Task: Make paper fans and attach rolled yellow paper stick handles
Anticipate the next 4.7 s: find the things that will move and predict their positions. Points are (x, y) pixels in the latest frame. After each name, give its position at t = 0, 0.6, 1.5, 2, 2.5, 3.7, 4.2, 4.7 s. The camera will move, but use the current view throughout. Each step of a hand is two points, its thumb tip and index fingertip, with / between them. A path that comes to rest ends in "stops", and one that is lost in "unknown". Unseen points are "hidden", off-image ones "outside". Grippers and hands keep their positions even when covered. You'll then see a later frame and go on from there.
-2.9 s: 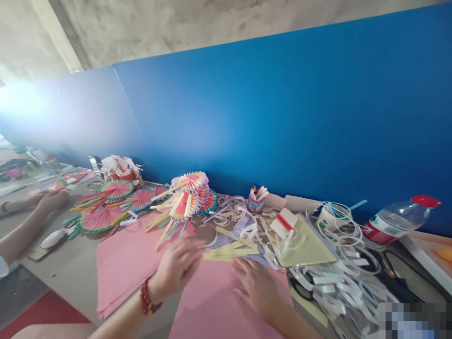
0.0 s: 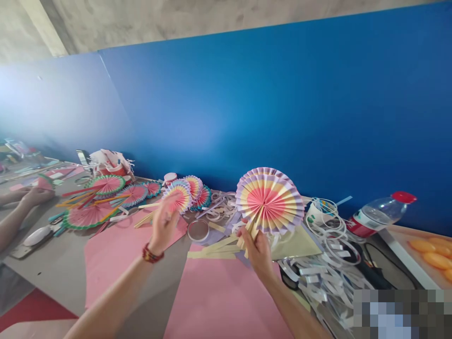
bunch of purple-edged paper fans with yellow handles: (267, 202) (254, 213) (247, 214) (245, 218) stops
pink, yellow and purple paper fan: (178, 196) (178, 196) (175, 193) (168, 188) (181, 193) (129, 188) (145, 186) (180, 192)
left hand: (177, 207)/(180, 195) (157, 206)/(160, 201) (166, 212)/(163, 210) (158, 201)/(157, 205) (172, 203)/(170, 198) (147, 205)/(149, 210) (160, 207)/(160, 209) (174, 207)/(171, 202)
right hand: (243, 228)/(238, 236) (247, 242)/(243, 246) (245, 245)/(243, 251) (245, 249)/(241, 250) (246, 251)/(242, 250) (243, 249)/(241, 248) (243, 249)/(241, 250) (243, 250)/(240, 245)

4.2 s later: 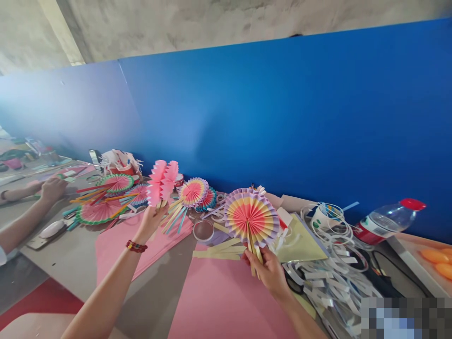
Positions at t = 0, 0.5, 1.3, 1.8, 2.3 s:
pink, yellow and purple paper fan: (162, 184) (190, 191) (189, 188) (188, 190) hidden
left hand: (167, 206)/(166, 208) (180, 207)/(176, 203) (183, 203)/(176, 196) (183, 212)/(173, 192) unknown

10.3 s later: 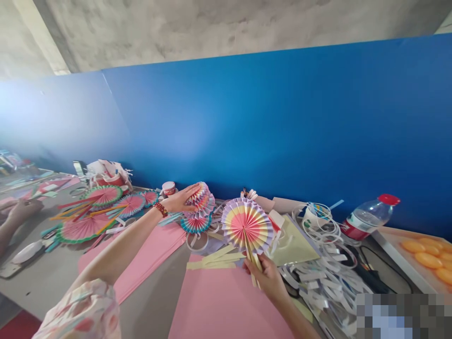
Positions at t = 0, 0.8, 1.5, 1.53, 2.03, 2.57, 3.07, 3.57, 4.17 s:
bunch of purple-edged paper fans with yellow handles: (246, 226) (247, 227) (242, 221) (237, 215) (196, 174) (169, 161) (166, 179) (168, 178) (190, 203)
left hand: (196, 205)/(200, 187) (247, 262)/(247, 256) (245, 248)/(244, 245) (241, 242)/(241, 238) (205, 196)/(206, 194) (175, 186)/(170, 188) (165, 192)/(168, 191) (163, 191)/(165, 190) (194, 229)/(192, 222)

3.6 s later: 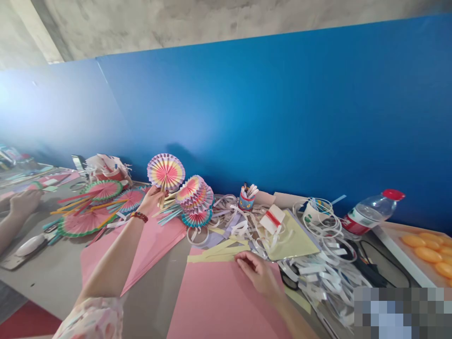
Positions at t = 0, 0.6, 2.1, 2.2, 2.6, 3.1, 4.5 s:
bunch of purple-edged paper fans with yellow handles: (166, 173) (188, 199) (187, 239) (185, 239) (180, 238) (177, 238) (179, 242)
left hand: (162, 187)/(164, 186) (193, 225)/(191, 218) (174, 265)/(173, 243) (172, 263)/(171, 241) (162, 254)/(163, 234) (156, 244)/(163, 227) (239, 294)/(243, 265)
right hand: (238, 259)/(236, 262) (238, 261)/(236, 264) (223, 285)/(218, 267) (223, 284)/(217, 264) (223, 288)/(218, 267) (225, 289)/(218, 267) outside/(251, 314)

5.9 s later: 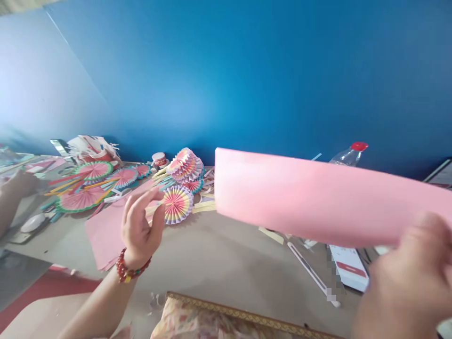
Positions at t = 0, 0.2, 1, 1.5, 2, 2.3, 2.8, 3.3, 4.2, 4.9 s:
pink paper sheet: hidden (249, 236) (239, 276) (246, 274) (252, 274) (251, 273) (235, 265) stops
left hand: (161, 207)/(157, 192) (190, 244)/(183, 224) (192, 269)/(187, 280) (200, 264)/(204, 250) (230, 308)/(233, 265) (228, 301)/(233, 259) (211, 289)/(218, 251) (211, 298)/(216, 251) (211, 296)/(213, 249) (212, 293)/(213, 246)

